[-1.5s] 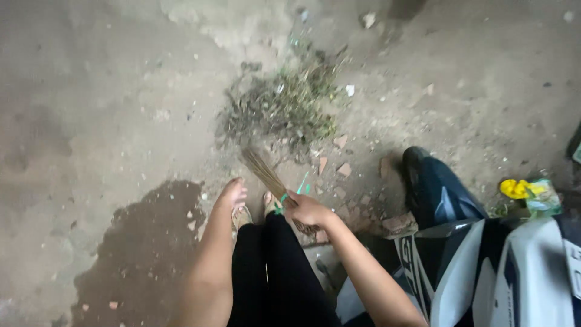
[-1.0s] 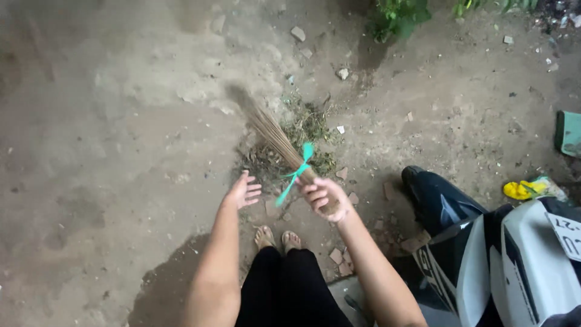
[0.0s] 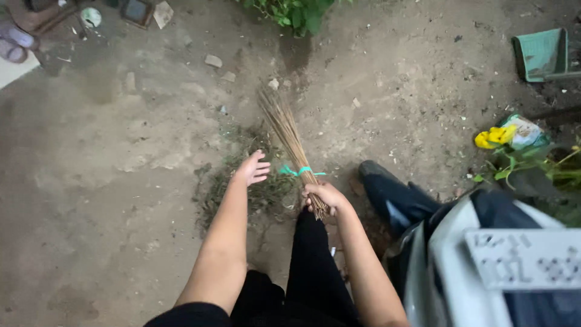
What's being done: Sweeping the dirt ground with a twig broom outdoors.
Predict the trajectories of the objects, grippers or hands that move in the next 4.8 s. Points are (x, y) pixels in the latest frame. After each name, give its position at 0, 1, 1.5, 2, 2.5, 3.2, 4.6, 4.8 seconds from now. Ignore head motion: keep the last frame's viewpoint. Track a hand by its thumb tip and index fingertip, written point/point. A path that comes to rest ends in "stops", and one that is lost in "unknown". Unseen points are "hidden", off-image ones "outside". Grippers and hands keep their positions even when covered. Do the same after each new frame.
twig broom with green tie: (295, 153) (410, 43) outside outside outside outside outside outside
left hand: (258, 151)/(263, 155) (393, 11)/(374, 19) outside outside outside outside outside outside
right hand: (305, 189)/(305, 193) (406, 70)/(405, 77) (471, 6)/(466, 10) outside outside outside outside outside

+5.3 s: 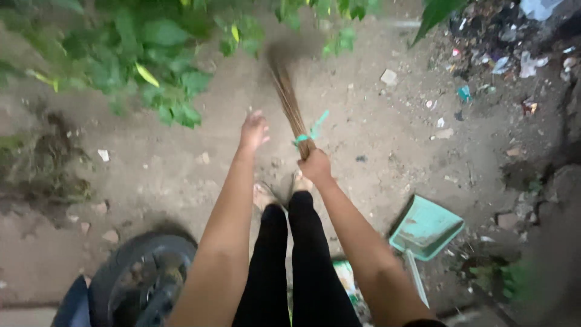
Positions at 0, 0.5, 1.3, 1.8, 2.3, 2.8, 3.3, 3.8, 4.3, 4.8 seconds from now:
twig broom with green tie: (291, 109) (269, 117) (180, 127) (168, 131) (174, 154) (175, 114) (155, 125) (74, 160) (62, 172) (99, 179)
left hand: (263, 118)/(260, 111) (230, 136)/(227, 128) (144, 143)/(145, 133) (130, 147)/(130, 137) (122, 152)/(122, 143) (104, 143)/(106, 136) (92, 143)/(95, 138) (66, 158)/(71, 154) (60, 158)/(66, 153) (52, 154)/(56, 146)
right hand: (300, 160)/(308, 143) (282, 168)/(291, 160) (210, 179)/(214, 153) (188, 184)/(200, 170) (185, 206)/(195, 195) (186, 162)/(196, 147) (174, 187)/(181, 174) (116, 211)/(125, 191) (110, 210)/(106, 186) (117, 232)/(127, 205)

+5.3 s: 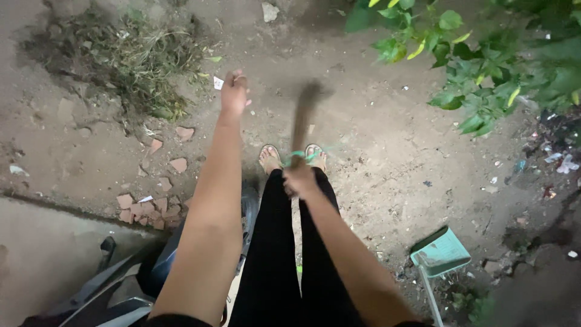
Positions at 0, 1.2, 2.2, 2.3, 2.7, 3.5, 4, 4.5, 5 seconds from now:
twig broom with green tie: (301, 132) outside (151, 8) (132, 6) outside outside outside outside outside
left hand: (243, 77)/(241, 70) (207, 12)/(207, 14) (142, 14)/(144, 12) (131, 17)/(134, 16) outside outside outside outside outside
right hand: (285, 172)/(293, 158) (293, 58)/(301, 28) (183, 61)/(191, 46) (173, 59)/(184, 38) (185, 50)/(194, 35) (187, 17)/(195, 12) outside outside outside

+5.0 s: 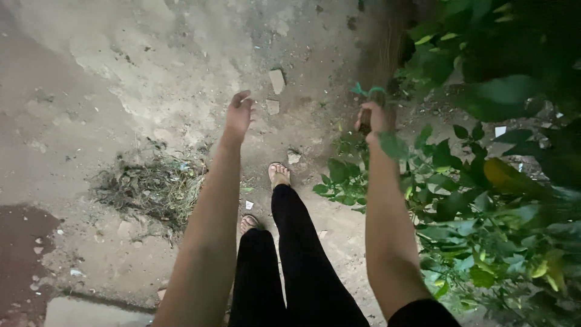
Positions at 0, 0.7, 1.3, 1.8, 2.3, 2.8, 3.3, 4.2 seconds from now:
twig broom with green tie: (379, 68) (297, 88) (365, 119) (407, 152) (353, 164) (385, 134) (379, 158) (302, 201)
left hand: (250, 100)/(251, 92) (254, 97)/(256, 92) (244, 112)/(245, 106) (283, 112)/(283, 107) (276, 111)/(276, 106) (266, 113)/(267, 109) (284, 116)/(286, 111) (260, 166)/(256, 157)
right hand: (365, 101)/(366, 106) (309, 130)/(313, 128) (341, 157)/(348, 153) (362, 179)/(360, 181) (341, 203)/(349, 192) (369, 162)/(375, 165) (353, 189)/(356, 189) (315, 241)/(322, 218)

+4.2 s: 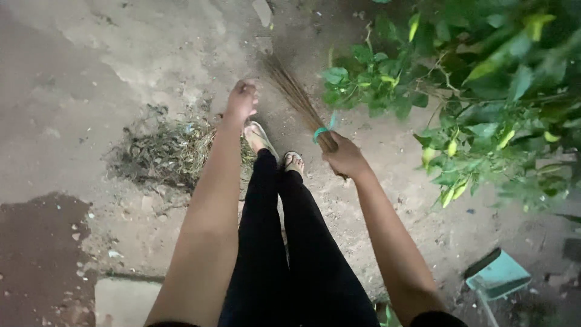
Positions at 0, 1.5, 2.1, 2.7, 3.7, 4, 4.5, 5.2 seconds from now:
twig broom with green tie: (301, 107) (296, 88) (252, 127) (253, 128) (281, 130) (214, 162) (189, 162) (179, 186)
left hand: (252, 84)/(247, 78) (225, 101)/(227, 97) (219, 112)/(221, 106) (209, 126)/(209, 120) (189, 157)/(190, 150) (183, 162)/(183, 154) (165, 178)/(166, 170) (180, 177)/(177, 162)
right hand: (324, 149)/(329, 126) (331, 129)/(324, 111) (288, 170)/(291, 146) (286, 167)/(290, 146) (282, 175)/(291, 154) (251, 199)/(253, 172) (225, 187)/(220, 163) (162, 225)/(170, 191)

